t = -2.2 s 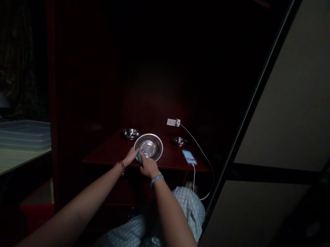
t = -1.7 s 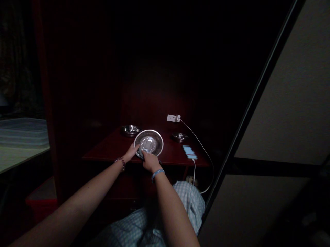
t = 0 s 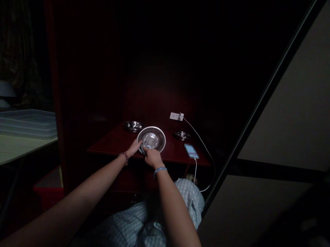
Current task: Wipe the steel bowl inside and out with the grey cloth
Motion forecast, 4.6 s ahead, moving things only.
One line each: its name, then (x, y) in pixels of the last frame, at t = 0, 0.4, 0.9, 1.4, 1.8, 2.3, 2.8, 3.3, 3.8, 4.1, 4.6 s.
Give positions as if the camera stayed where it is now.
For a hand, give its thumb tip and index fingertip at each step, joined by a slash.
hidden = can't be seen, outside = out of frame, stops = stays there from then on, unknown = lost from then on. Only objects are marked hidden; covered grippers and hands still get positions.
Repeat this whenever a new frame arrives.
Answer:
grey cloth: (143, 150) (144, 149) (149, 150) (148, 149) (148, 149) (148, 151) (147, 147) (145, 147) (156, 148) (152, 151) (150, 148)
right hand: (147, 154)/(143, 148) (148, 154)/(143, 148) (151, 153)/(150, 152) (150, 154)/(147, 151) (150, 154)/(147, 152) (151, 153)/(147, 150) (149, 151)/(146, 146) (147, 155)/(145, 145) (157, 153)/(150, 149) (154, 153)/(148, 149) (154, 153)/(148, 148)

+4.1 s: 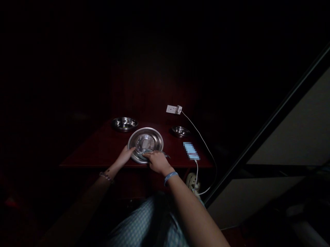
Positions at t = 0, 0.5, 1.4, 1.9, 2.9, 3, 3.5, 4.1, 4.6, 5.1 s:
grey cloth: (147, 156) (144, 154) (151, 156) (155, 146) (138, 150) (138, 151) (137, 157) (153, 152) (155, 145) (153, 142)
left hand: (137, 144)/(138, 142) (138, 145)/(138, 142) (134, 138)/(139, 140) (134, 138)/(139, 138) (136, 140)/(142, 139) (136, 139)/(141, 138) (133, 138)/(139, 137) (134, 138)/(140, 138) (137, 138)/(141, 139) (139, 141)/(143, 142)
right hand: (149, 159)/(142, 154) (149, 161)/(142, 154) (148, 161)/(144, 156) (149, 155)/(151, 145) (137, 157)/(137, 143) (137, 157)/(136, 145) (137, 159)/(139, 154) (146, 152)/(149, 153) (146, 154)/(150, 147) (145, 151)/(148, 146)

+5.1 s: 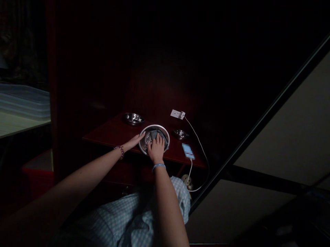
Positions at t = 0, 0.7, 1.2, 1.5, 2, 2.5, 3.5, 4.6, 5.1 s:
grey cloth: (157, 136) (147, 142) (160, 140) (161, 142) (160, 140) (160, 140) (154, 138) (145, 145) (160, 144)
left hand: (146, 132)/(149, 135) (143, 129)/(146, 130) (143, 129)/(145, 129) (143, 129)/(145, 129) (144, 129)/(146, 132) (145, 130)/(148, 132) (146, 132)/(149, 135) (143, 130)/(146, 132) (144, 130)/(146, 132)
right hand: (149, 142)/(152, 139) (145, 143)/(143, 145) (149, 143)/(151, 144) (150, 143)/(153, 141) (150, 144)/(155, 137) (150, 143)/(155, 136) (144, 144)/(147, 134) (143, 145)/(145, 144) (150, 142)/(153, 143)

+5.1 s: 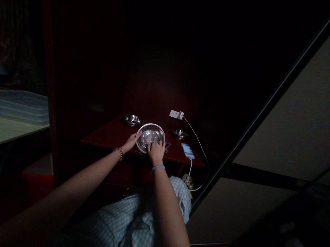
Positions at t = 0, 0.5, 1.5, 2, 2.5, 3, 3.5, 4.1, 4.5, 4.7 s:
grey cloth: (159, 145) (158, 139) (145, 146) (158, 145) (155, 138) (142, 143) (150, 147) (144, 146) (139, 146) (141, 143)
right hand: (149, 143)/(152, 144) (149, 144)/(154, 136) (143, 144)/(144, 146) (148, 141)/(151, 144) (148, 143)/(153, 136) (138, 148)/(141, 138) (145, 144)/(148, 148) (142, 148)/(144, 147) (134, 152)/(139, 139) (138, 147)/(140, 138)

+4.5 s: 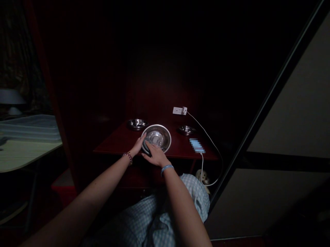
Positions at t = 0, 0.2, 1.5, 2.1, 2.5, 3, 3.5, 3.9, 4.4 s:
grey cloth: (146, 148) (147, 144) (161, 143) (146, 148) (148, 144) (149, 141) (157, 137) (157, 142) (152, 146)
right hand: (143, 154)/(145, 141) (145, 149)/(146, 140) (158, 141)/(161, 143) (147, 145)/(150, 146) (144, 146)/(146, 141) (148, 143)/(150, 136) (156, 138)/(162, 132) (159, 141)/(164, 140) (148, 147)/(152, 148)

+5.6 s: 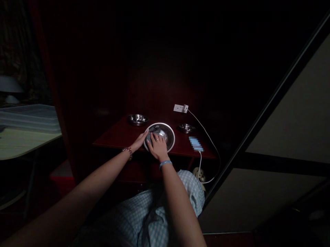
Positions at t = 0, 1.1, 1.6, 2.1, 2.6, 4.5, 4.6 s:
grey cloth: (153, 134) (149, 141) (147, 139) (148, 140) stops
right hand: (147, 140)/(150, 132) (148, 141)/(151, 144) (143, 146)/(147, 136) (150, 140)/(149, 136) (153, 142)/(150, 137) (149, 142)/(147, 132) (151, 142)/(147, 132)

